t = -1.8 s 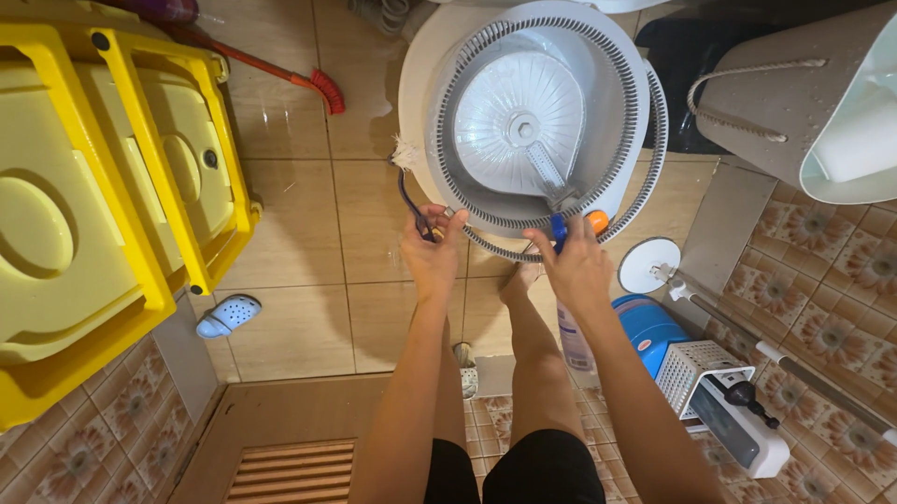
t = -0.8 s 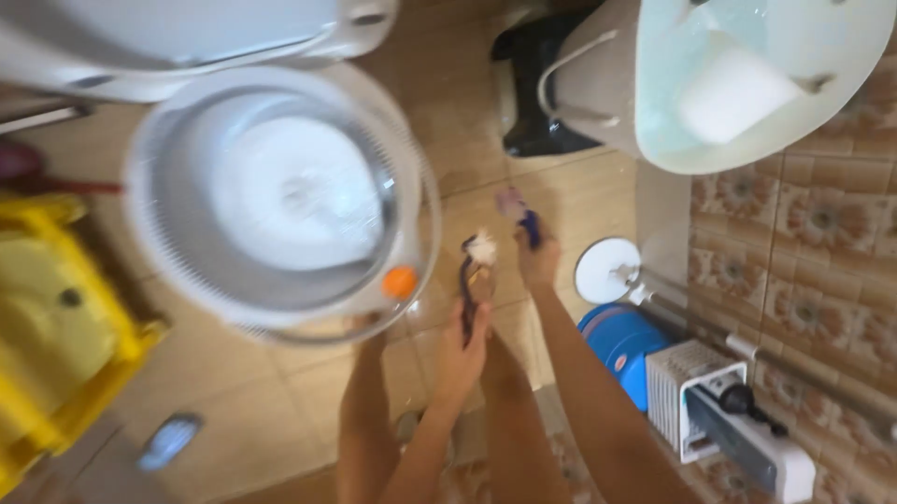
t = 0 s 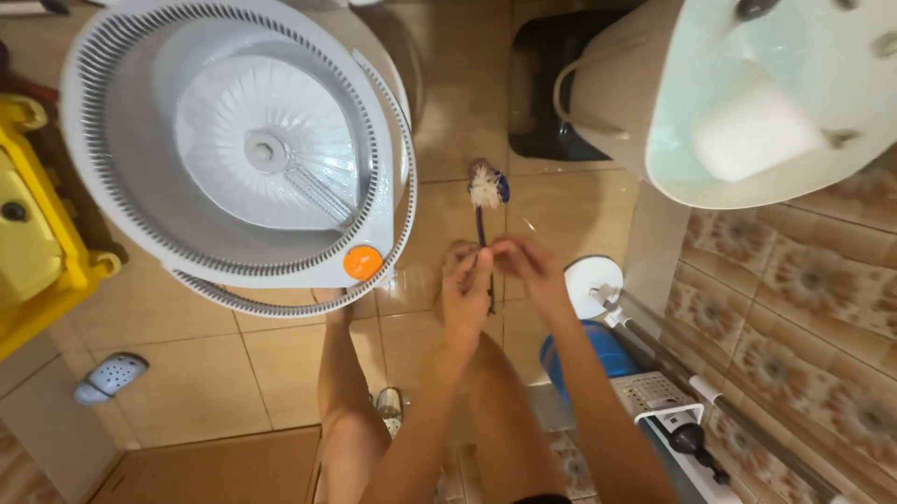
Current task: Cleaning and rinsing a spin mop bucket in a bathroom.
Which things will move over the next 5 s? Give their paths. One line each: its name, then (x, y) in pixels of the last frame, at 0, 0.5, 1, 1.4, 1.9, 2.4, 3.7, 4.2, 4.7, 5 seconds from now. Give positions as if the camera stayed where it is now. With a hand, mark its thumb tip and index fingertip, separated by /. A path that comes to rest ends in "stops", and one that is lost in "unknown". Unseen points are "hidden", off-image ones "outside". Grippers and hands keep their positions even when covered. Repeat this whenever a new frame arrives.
gray and white spin mop bucket: (241, 154) (241, 154) (241, 154) (241, 154) (241, 154) (241, 154) (240, 170) (210, 181) (246, 166) (267, 151)
dark-handled scrub brush with white bristles: (481, 221) (538, 231) (608, 254) (627, 223) hidden hidden hidden hidden hidden hidden
white plastic water dipper: (754, 126) (754, 126) (754, 126) (754, 126) (754, 126) (719, 138) (560, 228) (230, 159) (792, 208) (762, 117)
left hand: (488, 258)/(498, 250) (520, 277)/(515, 254) (581, 259)/(578, 232) (588, 234)/(585, 205) (552, 246)/(546, 223) (522, 263)/(522, 249) (342, 194)/(322, 151) (167, 229)/(149, 191) (410, 245)/(364, 210) (442, 224)/(392, 182)
right hand: (513, 249)/(500, 242) (531, 303)/(528, 291) (603, 287)/(602, 277) (624, 244)/(618, 239) (808, 173)/(825, 162) (675, 113)/(694, 66) (565, 319)/(610, 224) (278, 298)/(152, 160) (692, 273)/(764, 207) (713, 134)/(754, 70)

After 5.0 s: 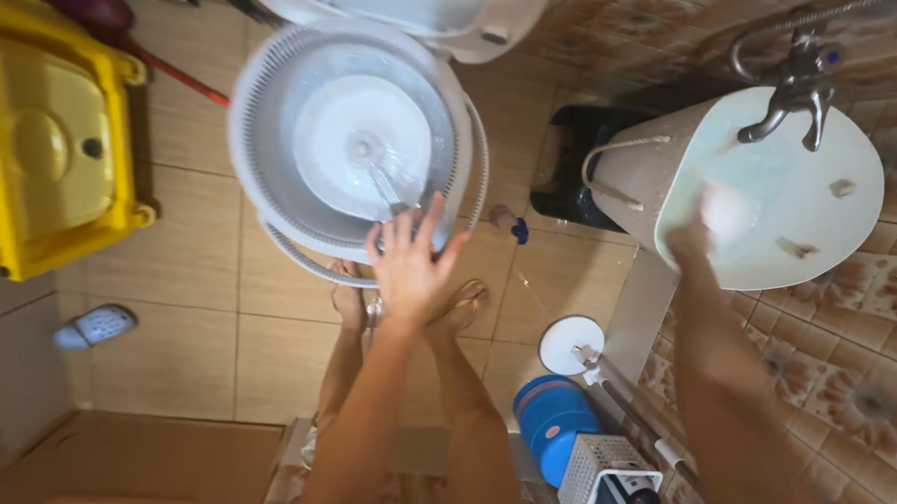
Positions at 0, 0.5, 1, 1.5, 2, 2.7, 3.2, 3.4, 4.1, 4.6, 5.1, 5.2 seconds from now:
gray and white spin mop bucket: (356, 147) (366, 156) (383, 156) (365, 153) (369, 156) (342, 286) (325, 230) (331, 168) (319, 162) (345, 146) (342, 154) (340, 157)
white plastic water dipper: (723, 213) (733, 259) (547, 284) (717, 233) (703, 213) stops
left hand: (466, 233)/(436, 192) (467, 234)/(440, 200) (439, 225)/(433, 218) (444, 229)/(430, 219) (409, 279)/(407, 230) (348, 327)/(379, 269) (281, 185)/(322, 171) (265, 117)/(300, 116) (332, 309)/(334, 245) (375, 300)/(364, 223) (402, 279)/(373, 212) (402, 270)/(373, 212)
right hand: (684, 217)/(721, 175) (712, 297)/(757, 276) (530, 374)/(605, 314) (592, 325)/(645, 298) (526, 278)/(529, 213) (394, 303)/(405, 247) (372, 182)/(401, 158) (349, 123)/(394, 91) (436, 263)/(391, 236) (429, 248)/(400, 200) (451, 280)/(450, 240) (478, 291)/(482, 259)

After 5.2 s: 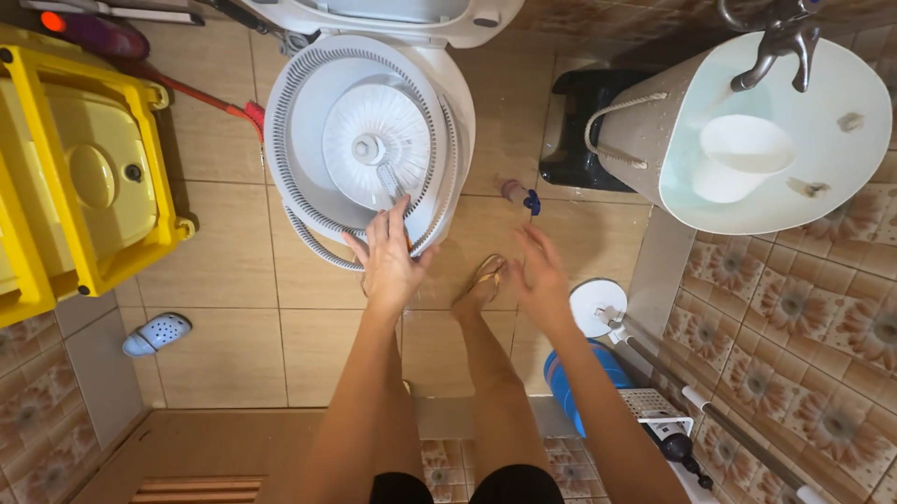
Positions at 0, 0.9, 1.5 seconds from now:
gray and white spin mop bucket: (364, 147) (389, 153) (383, 152)
spray bottle with blue nozzle: (520, 196) (525, 184) (480, 276)
left hand: (437, 251)/(402, 198) (373, 257)/(343, 212) (490, 301)/(479, 271)
right hand: (514, 262)/(515, 230) (527, 192)/(533, 189) (472, 288)/(480, 250)

